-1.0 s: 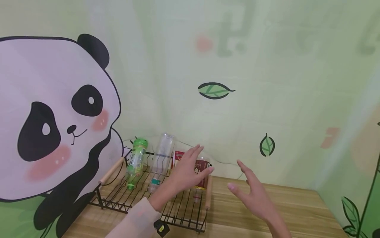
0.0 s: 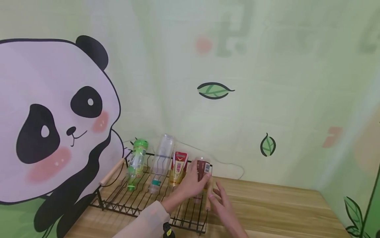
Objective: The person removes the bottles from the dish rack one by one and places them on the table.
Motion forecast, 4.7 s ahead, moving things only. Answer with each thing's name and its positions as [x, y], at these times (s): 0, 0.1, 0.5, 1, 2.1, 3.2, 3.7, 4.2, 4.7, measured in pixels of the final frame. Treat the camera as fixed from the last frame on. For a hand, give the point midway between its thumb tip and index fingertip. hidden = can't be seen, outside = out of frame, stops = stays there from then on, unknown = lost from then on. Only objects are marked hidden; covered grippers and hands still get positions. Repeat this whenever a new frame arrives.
bottle with dark brown label: [202, 176] [202, 176] [202, 175] [202, 176] [202, 175] [217, 172] [227, 186] [225, 191] [225, 193]
left hand: [200, 161] [200, 162] [199, 165] [198, 167] [197, 169] [211, 170] [221, 181] [218, 185] [218, 187]
right hand: [209, 181] [208, 182] [208, 182] [208, 183] [207, 183] [232, 168] [224, 181] [219, 187] [219, 188]

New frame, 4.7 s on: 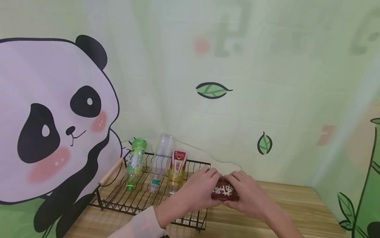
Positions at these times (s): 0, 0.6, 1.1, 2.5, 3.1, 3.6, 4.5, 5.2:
bottle with dark brown label: [224, 190] [229, 186] [256, 179] [291, 186] [290, 195] [290, 201] stops
bottle with red and yellow label: [176, 172] [176, 172] [176, 172] [176, 172] [177, 173] [176, 175] [185, 175] [188, 176]
left hand: [217, 185] [216, 174] [195, 154] [177, 157] [176, 158] [177, 160] [183, 167] [184, 170]
right hand: [218, 185] [227, 181] [247, 174] [281, 178] [280, 187] [280, 191] [281, 193] [280, 195]

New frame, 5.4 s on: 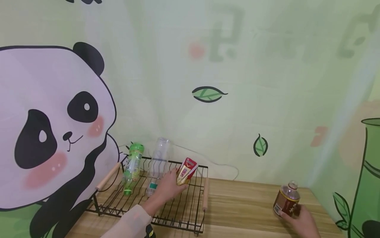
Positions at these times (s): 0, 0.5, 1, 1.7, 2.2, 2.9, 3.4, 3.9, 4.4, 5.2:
bottle with red and yellow label: [183, 176] [186, 171] [202, 174] [217, 190] [216, 195] [215, 197] [231, 186] [255, 178] [264, 180] [264, 190]
left hand: [181, 173] [186, 169] [201, 173] [212, 186] [214, 189] [216, 191] [205, 171] [180, 150] [163, 152] [157, 161]
right hand: [277, 201] [274, 208] [250, 187] [222, 183] [216, 189] [214, 192] [227, 183] [247, 174] [255, 174] [256, 184]

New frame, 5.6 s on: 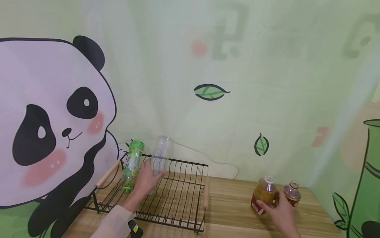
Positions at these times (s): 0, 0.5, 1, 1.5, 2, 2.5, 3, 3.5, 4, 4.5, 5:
bottle with red and yellow label: [263, 196] [268, 202] [269, 201] [264, 200] [275, 198] stops
clear plastic bottle: [159, 163] [159, 162] [159, 162] [159, 162] [164, 158] [177, 160] [201, 166] [211, 173] [215, 178] stops
left hand: [157, 160] [158, 160] [158, 161] [157, 161] [161, 158] [173, 162] [189, 166] [197, 170] [203, 172] stops
right hand: [256, 188] [260, 192] [261, 193] [260, 201] [267, 192] [260, 177] [245, 167] [233, 166] [216, 168] [209, 172] [209, 174]

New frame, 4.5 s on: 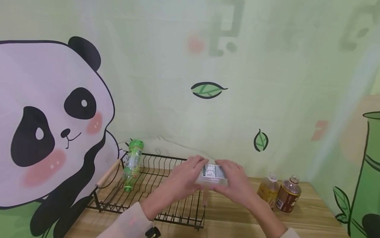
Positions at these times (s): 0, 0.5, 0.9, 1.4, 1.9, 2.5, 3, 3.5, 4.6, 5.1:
clear plastic bottle: [210, 174] [208, 173] [211, 176] [219, 172] [236, 174] [245, 178] [243, 183] [239, 186] stops
left hand: [202, 170] [204, 169] [207, 170] [202, 161] [170, 150] [135, 149] [131, 159] [132, 163] [134, 166] [136, 166]
right hand: [208, 169] [208, 171] [209, 171] [219, 168] [233, 168] [238, 174] [239, 178] [237, 180] [238, 184] [238, 185]

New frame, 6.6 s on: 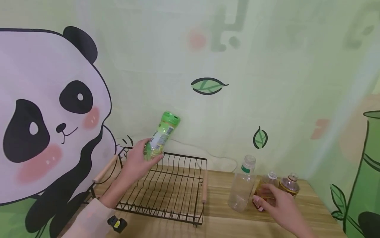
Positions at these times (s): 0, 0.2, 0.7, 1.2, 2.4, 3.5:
green plastic bottle: [159, 141] [173, 145] [198, 164] [207, 178] [220, 175] [217, 182]
left hand: [158, 145] [169, 148] [186, 163] [199, 176] [185, 157] [177, 201]
right hand: [248, 186] [252, 175] [234, 163] [208, 173] [216, 167] [213, 174]

